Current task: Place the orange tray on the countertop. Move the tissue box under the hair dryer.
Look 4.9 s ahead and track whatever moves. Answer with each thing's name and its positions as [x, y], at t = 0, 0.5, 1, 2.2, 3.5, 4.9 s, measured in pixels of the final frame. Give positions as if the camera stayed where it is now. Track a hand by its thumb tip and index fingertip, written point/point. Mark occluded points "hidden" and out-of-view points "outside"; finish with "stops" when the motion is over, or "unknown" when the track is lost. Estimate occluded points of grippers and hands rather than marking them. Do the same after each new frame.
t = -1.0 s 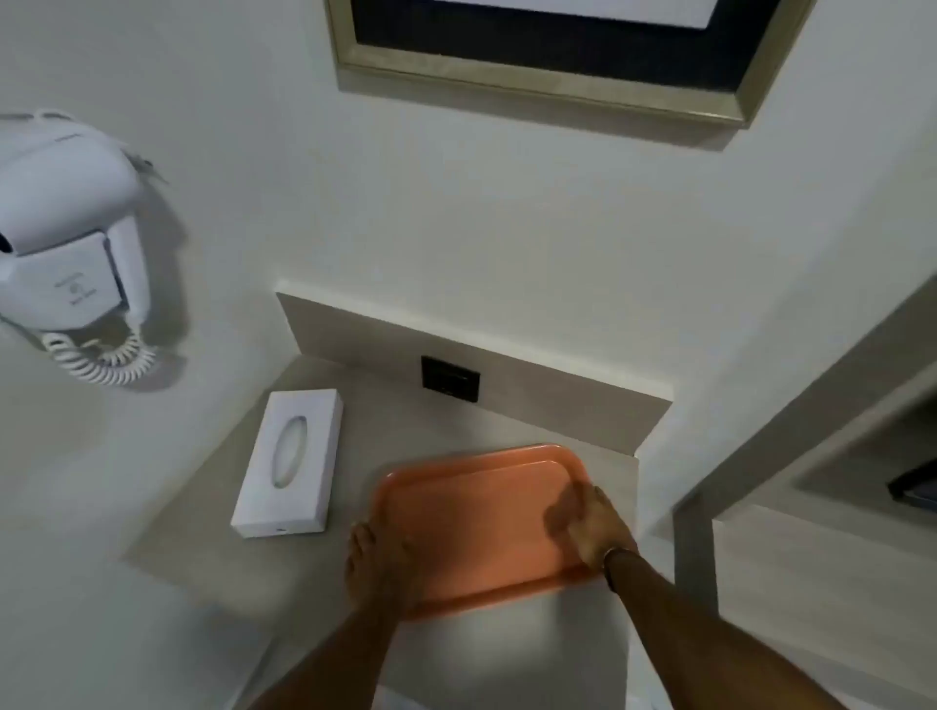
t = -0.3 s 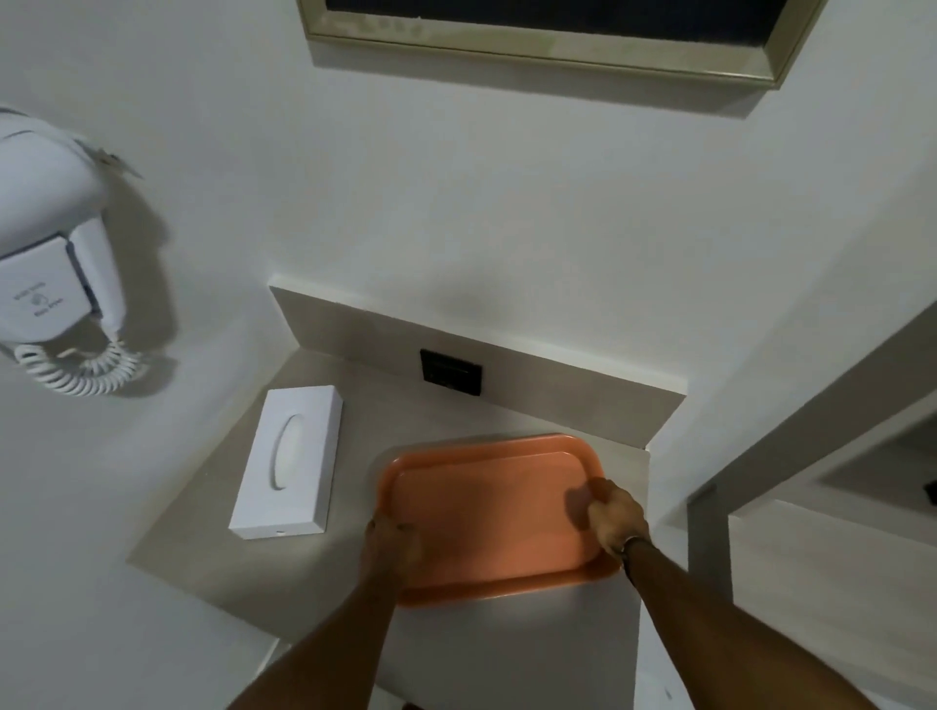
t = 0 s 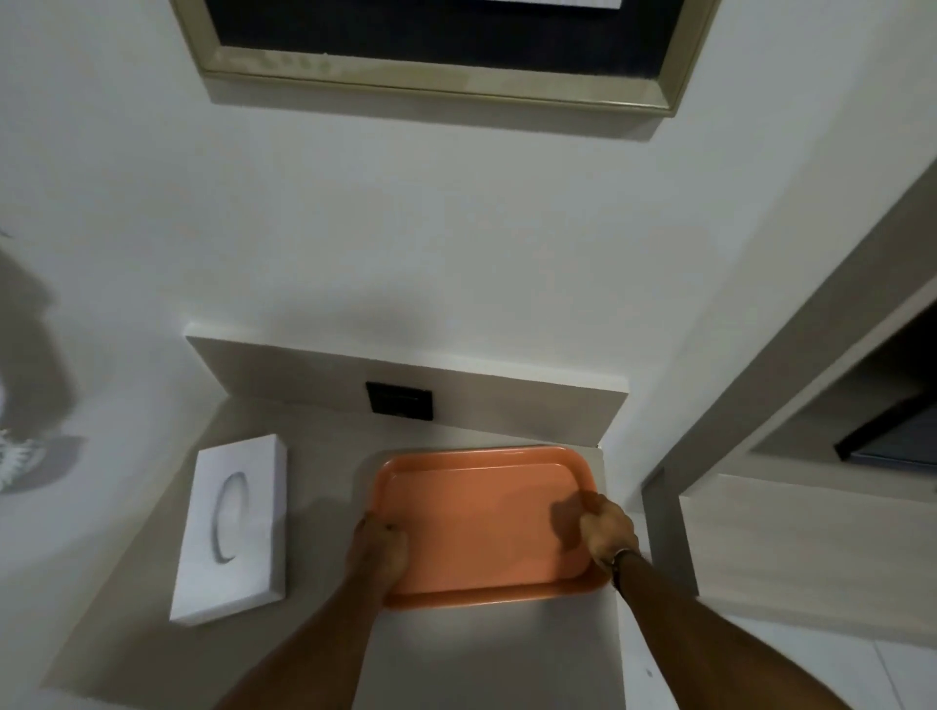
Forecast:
orange plastic tray: [488, 526] [497, 519] [493, 517] [505, 494] stops
white tissue box: [231, 526] [231, 526] [231, 526] [231, 526] [231, 526] [222, 457]
left hand: [393, 529]/[384, 525] [408, 496]/[405, 500] [422, 522]/[405, 481] [475, 602]/[471, 549] [185, 625]/[149, 585] [191, 515]/[171, 488]
right hand: [588, 521]/[580, 505] [598, 530]/[589, 515] [583, 556]/[601, 519] [515, 614]/[539, 555] [265, 613]/[289, 553] [221, 505]/[249, 486]

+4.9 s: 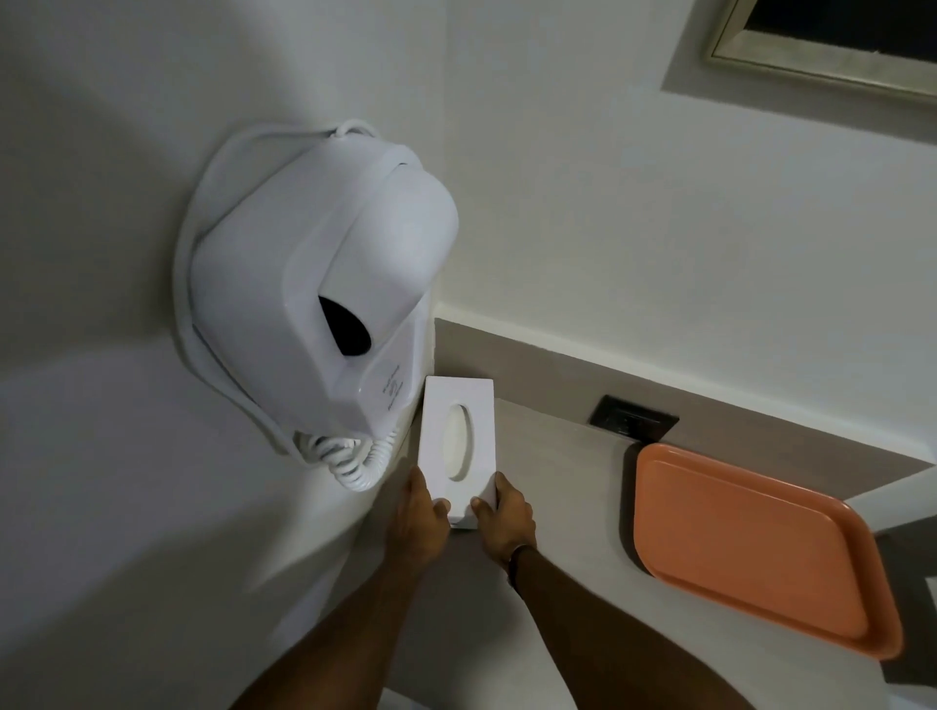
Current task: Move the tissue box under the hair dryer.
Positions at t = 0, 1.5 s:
left hand: [442, 503]/[416, 470] [410, 527]/[417, 474]
right hand: [475, 500]/[490, 482] [471, 546]/[439, 486]

